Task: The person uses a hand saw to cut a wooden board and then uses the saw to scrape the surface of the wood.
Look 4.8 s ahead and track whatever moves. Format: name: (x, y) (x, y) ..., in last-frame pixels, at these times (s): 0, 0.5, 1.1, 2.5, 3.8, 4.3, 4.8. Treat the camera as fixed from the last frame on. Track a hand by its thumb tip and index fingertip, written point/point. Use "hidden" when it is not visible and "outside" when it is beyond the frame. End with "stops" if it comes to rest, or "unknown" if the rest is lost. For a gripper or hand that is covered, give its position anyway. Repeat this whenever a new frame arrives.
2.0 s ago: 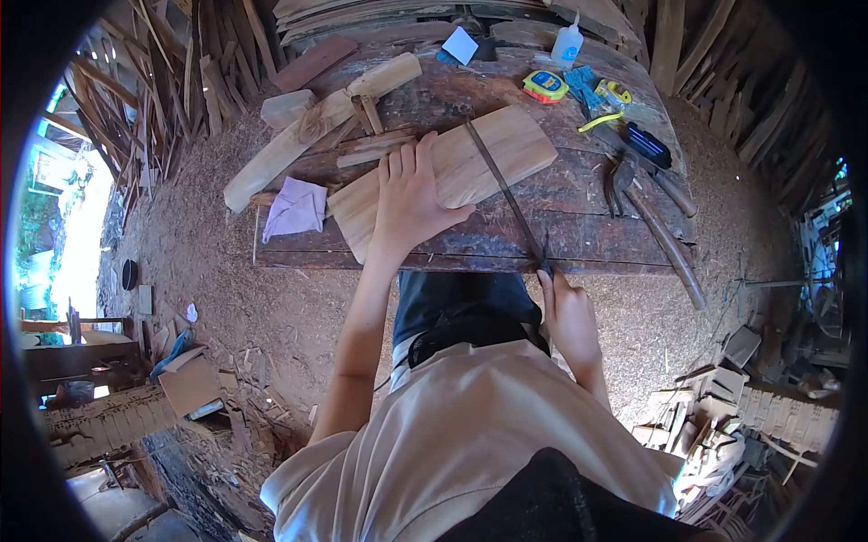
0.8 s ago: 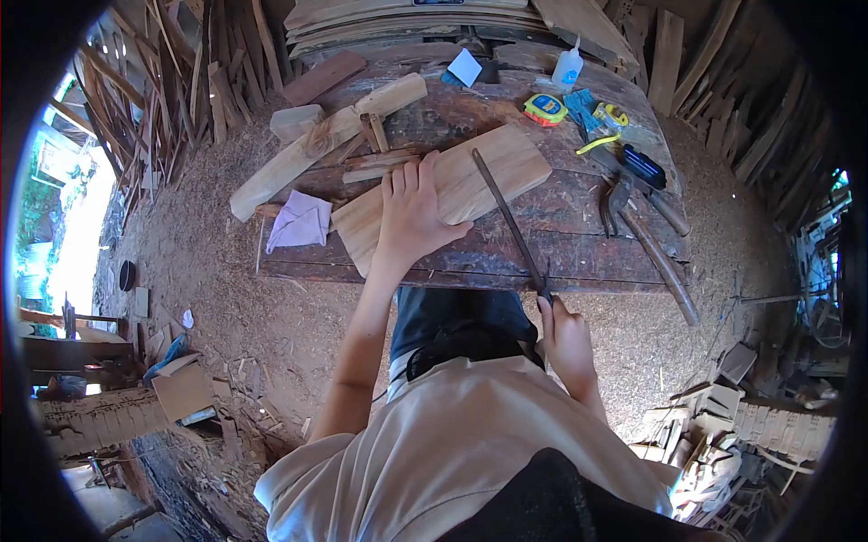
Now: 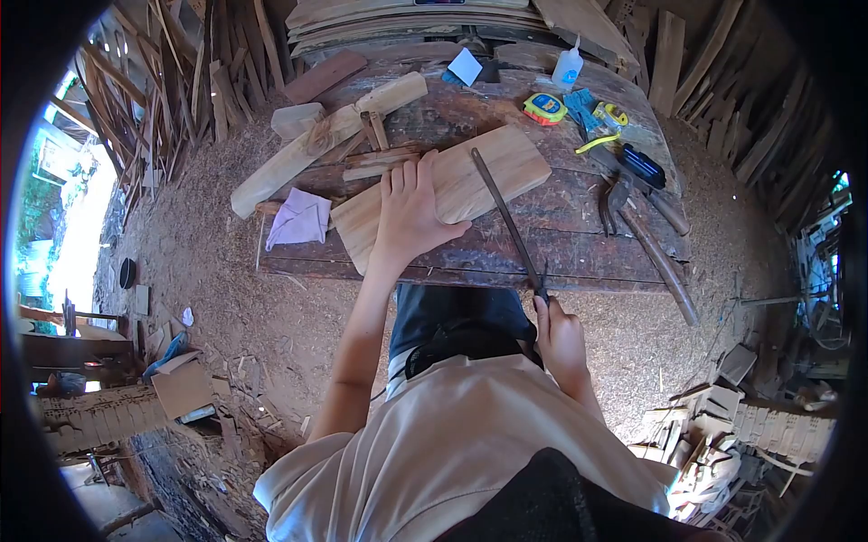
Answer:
dark metal hand saw: (514, 233) (511, 228) (509, 222) (504, 213) (506, 219) (509, 222) (508, 226)
right hand: (537, 302)/(540, 310) (533, 298)/(539, 307) (534, 296)/(539, 297) (526, 284)/(533, 291) (528, 288)/(535, 298) (534, 288)/(541, 297) (531, 295)/(540, 304)

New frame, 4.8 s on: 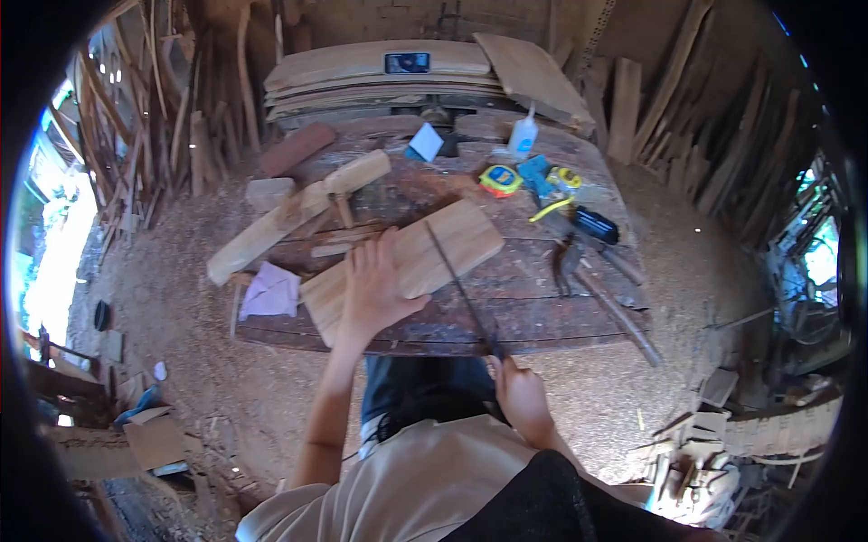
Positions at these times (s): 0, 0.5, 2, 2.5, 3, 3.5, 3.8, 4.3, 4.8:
dark metal hand saw: (467, 298) (471, 300) (461, 285) (467, 296) (473, 303) (474, 307) (485, 312) (481, 301) (474, 283)
left hand: (420, 298)/(391, 228) (421, 297)/(392, 229) (421, 298)/(392, 229) (419, 293)/(387, 227) (418, 291)/(388, 226) (425, 297)/(395, 229) (440, 302)/(413, 230) (432, 297)/(401, 225) (423, 278)/(395, 224)
right hand: (491, 361)/(501, 367) (492, 362)/(501, 374) (487, 345)/(497, 354) (494, 355)/(503, 366) (502, 363)/(508, 373) (500, 370)/(507, 374) (510, 377)/(516, 381) (508, 370)/(515, 375) (500, 351)/(507, 358)

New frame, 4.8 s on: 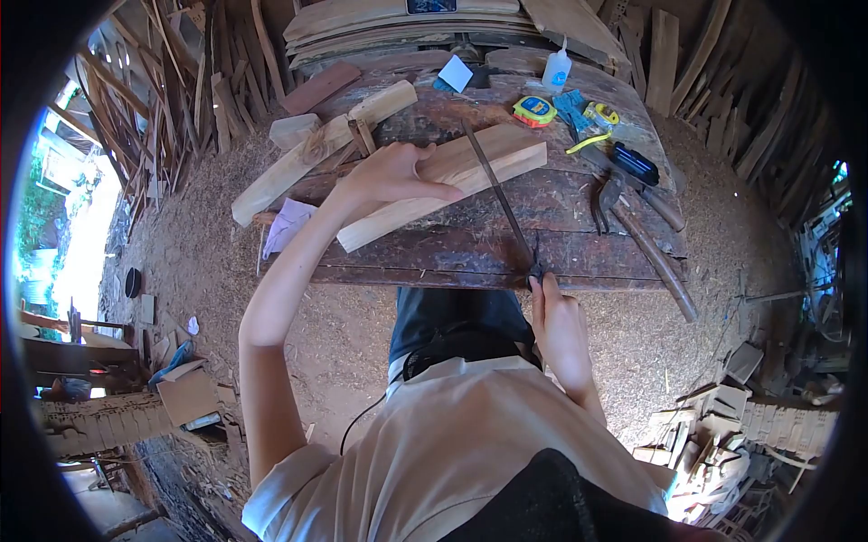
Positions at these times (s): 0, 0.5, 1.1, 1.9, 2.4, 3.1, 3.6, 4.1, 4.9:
dark metal hand saw: (507, 210) (511, 217) (521, 240) (508, 232) (516, 238) (494, 215) (504, 212) stops
right hand: (533, 284)/(540, 292) (535, 293)/(541, 303) (549, 319)/(555, 326) (529, 302)/(535, 307) (540, 305)/(544, 316) (527, 284)/(534, 299) (528, 282)/(535, 289) (530, 284)/(537, 291) (525, 278)/(533, 288)

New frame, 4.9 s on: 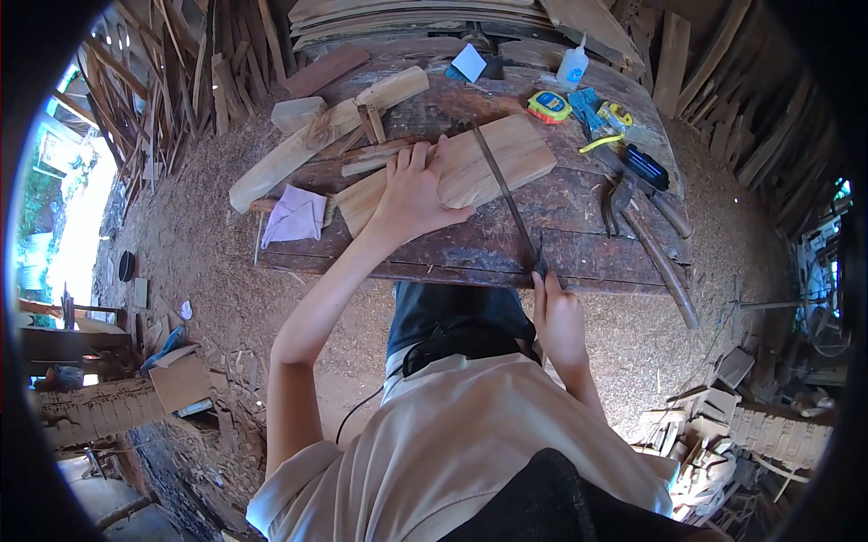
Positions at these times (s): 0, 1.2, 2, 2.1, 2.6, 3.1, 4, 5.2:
dark metal hand saw: (513, 207) (523, 227) (520, 224) stops
right hand: (535, 279)/(542, 288) (545, 299)/(549, 307) (542, 295)/(546, 306) (536, 285)/(541, 295) (542, 295)/(546, 305) stops

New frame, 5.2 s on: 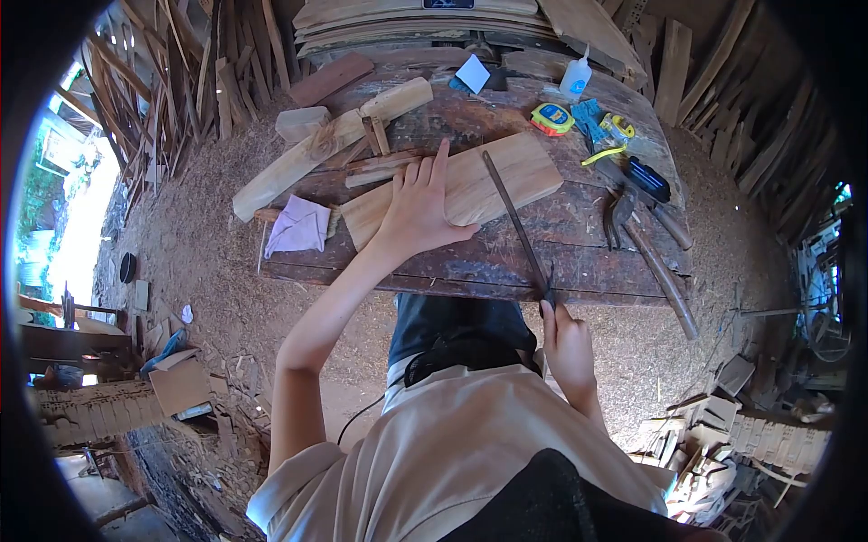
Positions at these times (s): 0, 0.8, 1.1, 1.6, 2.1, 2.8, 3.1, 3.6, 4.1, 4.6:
dark metal hand saw: (522, 234) (514, 218) (524, 236) (525, 238) (521, 232) (525, 241) (515, 222) stops
right hand: (544, 304)/(547, 317) (535, 285)/(540, 299) (544, 306)/(549, 321) (544, 309)/(548, 317) (540, 304)/(544, 308) (544, 314)/(546, 321) (534, 292)/(539, 292) (532, 287)/(539, 294) stops

